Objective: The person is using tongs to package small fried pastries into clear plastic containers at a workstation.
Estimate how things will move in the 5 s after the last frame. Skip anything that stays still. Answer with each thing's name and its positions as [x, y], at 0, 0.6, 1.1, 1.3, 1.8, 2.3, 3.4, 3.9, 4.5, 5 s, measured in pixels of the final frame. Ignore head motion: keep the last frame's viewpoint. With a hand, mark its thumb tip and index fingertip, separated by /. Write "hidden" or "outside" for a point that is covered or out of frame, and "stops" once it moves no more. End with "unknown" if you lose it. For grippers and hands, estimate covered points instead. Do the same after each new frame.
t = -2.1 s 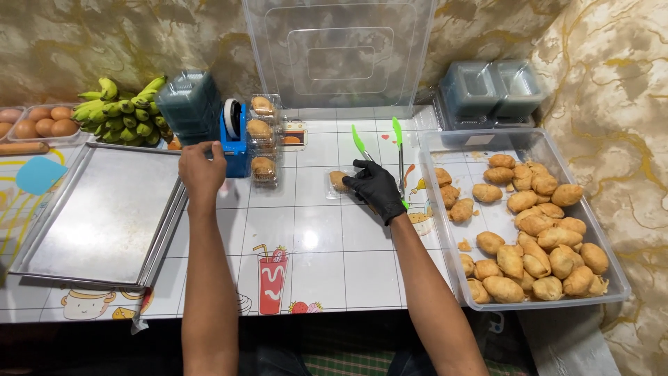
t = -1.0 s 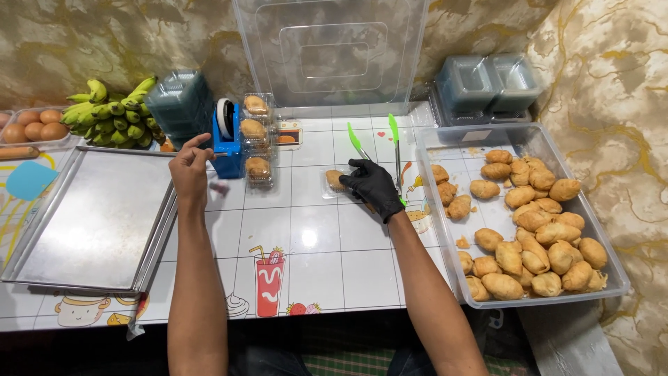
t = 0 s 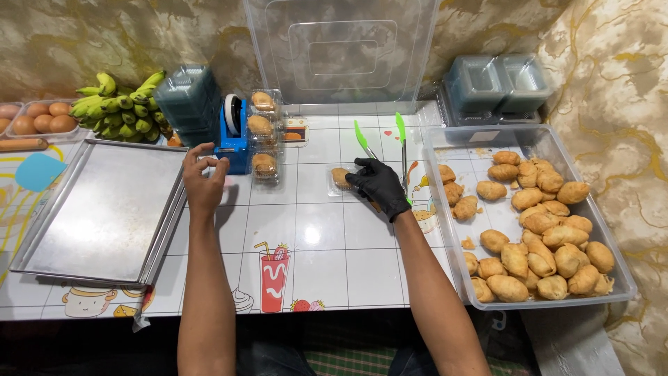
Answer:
clear plastic container with a pastry: [341, 180] [340, 180] [340, 181] [340, 182] [336, 187] [332, 186] [346, 210] [345, 202] [330, 183] [329, 179]
small piece of clear tape: [223, 161] [217, 176] [239, 157] [326, 147] [334, 138] [312, 133] [348, 155] [351, 155] [362, 159] [349, 170]
left hand: [222, 160]/[225, 170] [230, 165]/[232, 170] [233, 164]/[239, 158] [331, 177]/[326, 146] [347, 198]/[335, 140] [342, 194]/[311, 134] [352, 223]/[351, 157] [358, 211]/[352, 148] [341, 192]/[332, 152] [341, 185]/[330, 151]
right hand: [346, 177]/[357, 163] [346, 178]/[356, 163] [345, 179]/[356, 162] [340, 183]/[351, 165] [342, 184]/[346, 161] [347, 179]/[348, 161] [345, 160]/[348, 153] [350, 158]/[350, 155] [365, 157]/[363, 155] [352, 171]/[353, 167]

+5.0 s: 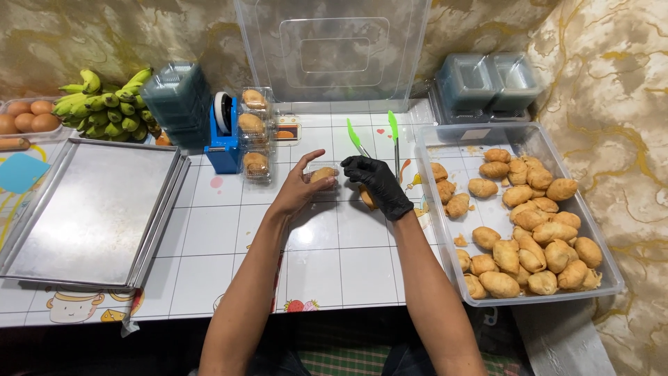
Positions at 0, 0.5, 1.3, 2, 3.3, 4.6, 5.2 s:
right hand: [345, 170]/[346, 166] [343, 173]/[346, 170] [340, 172]/[345, 170] [340, 173]/[346, 171] [339, 174]/[343, 169] [332, 165]/[337, 162] [334, 169]/[338, 162]

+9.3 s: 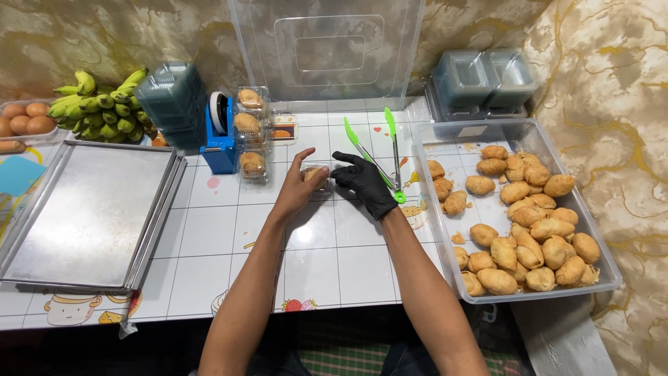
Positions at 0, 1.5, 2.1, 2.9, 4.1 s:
clear plastic container with a pastry: [316, 176] [320, 168] [280, 145] [248, 155] [247, 151]
left hand: [327, 170]/[315, 149] [326, 168]/[313, 157] [281, 151]/[266, 143] [245, 161]/[230, 154] [240, 153]/[230, 146]
right hand: [333, 177]/[337, 156] [341, 175]/[342, 173] [333, 171]/[331, 171] [332, 172]/[332, 171] [259, 178]/[268, 150]

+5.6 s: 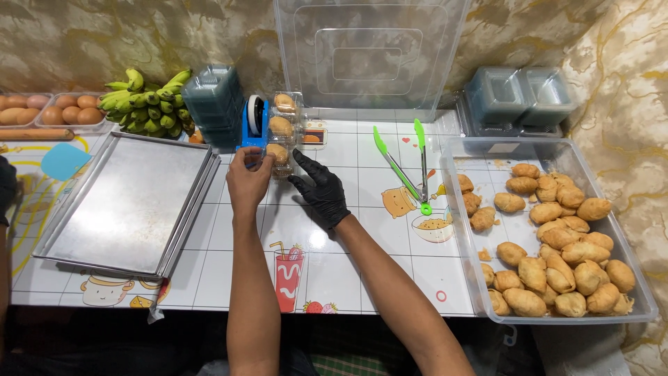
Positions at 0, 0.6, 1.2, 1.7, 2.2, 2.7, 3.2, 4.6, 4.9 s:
left hand: [273, 156]/[259, 151] [271, 154]/[256, 148] [273, 153]/[257, 149] [264, 149]/[253, 147] [257, 153]/[259, 146] [249, 131]/[251, 128] [296, 141]/[293, 144] [341, 177]/[347, 175] [342, 177]/[347, 175]
right hand: [288, 176]/[293, 153] [290, 175]/[295, 155] [289, 176]/[293, 155] [292, 173]/[296, 154] [345, 175]/[347, 166] [359, 175]/[364, 170] [358, 172]/[363, 168] [504, 114]/[502, 101] [507, 103]/[506, 100]

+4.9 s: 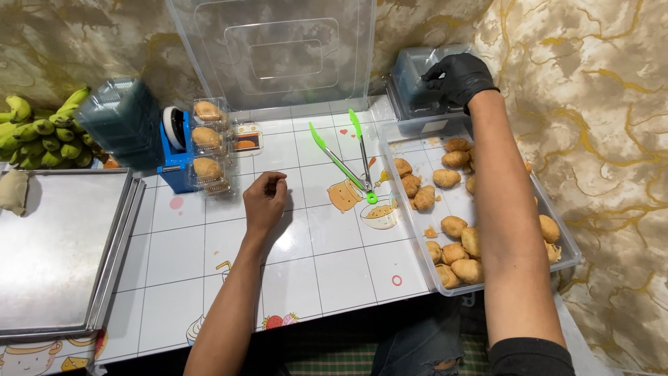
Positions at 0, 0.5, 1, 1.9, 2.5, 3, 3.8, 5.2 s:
thin stack of empty clear containers: [433, 65] [432, 56] [316, 113] [270, 165] [272, 162] [273, 161] [259, 158] [225, 157]
single empty clear clamshell container: hidden hidden hidden hidden hidden hidden [285, 135] [298, 182]
left hand: [280, 182]/[285, 179] [281, 182]/[286, 180] [287, 179]/[280, 165] [297, 188]/[264, 143] [295, 193]/[265, 146] [291, 190]/[265, 145] [279, 187]/[254, 144] [239, 194]/[223, 143]
right hand: [428, 84]/[427, 81] [433, 56]/[434, 53] [323, 72]/[324, 65] [279, 166]/[284, 170] [276, 184]/[277, 180] [280, 181]/[280, 179] [302, 155]/[302, 155] [282, 174]/[287, 191]

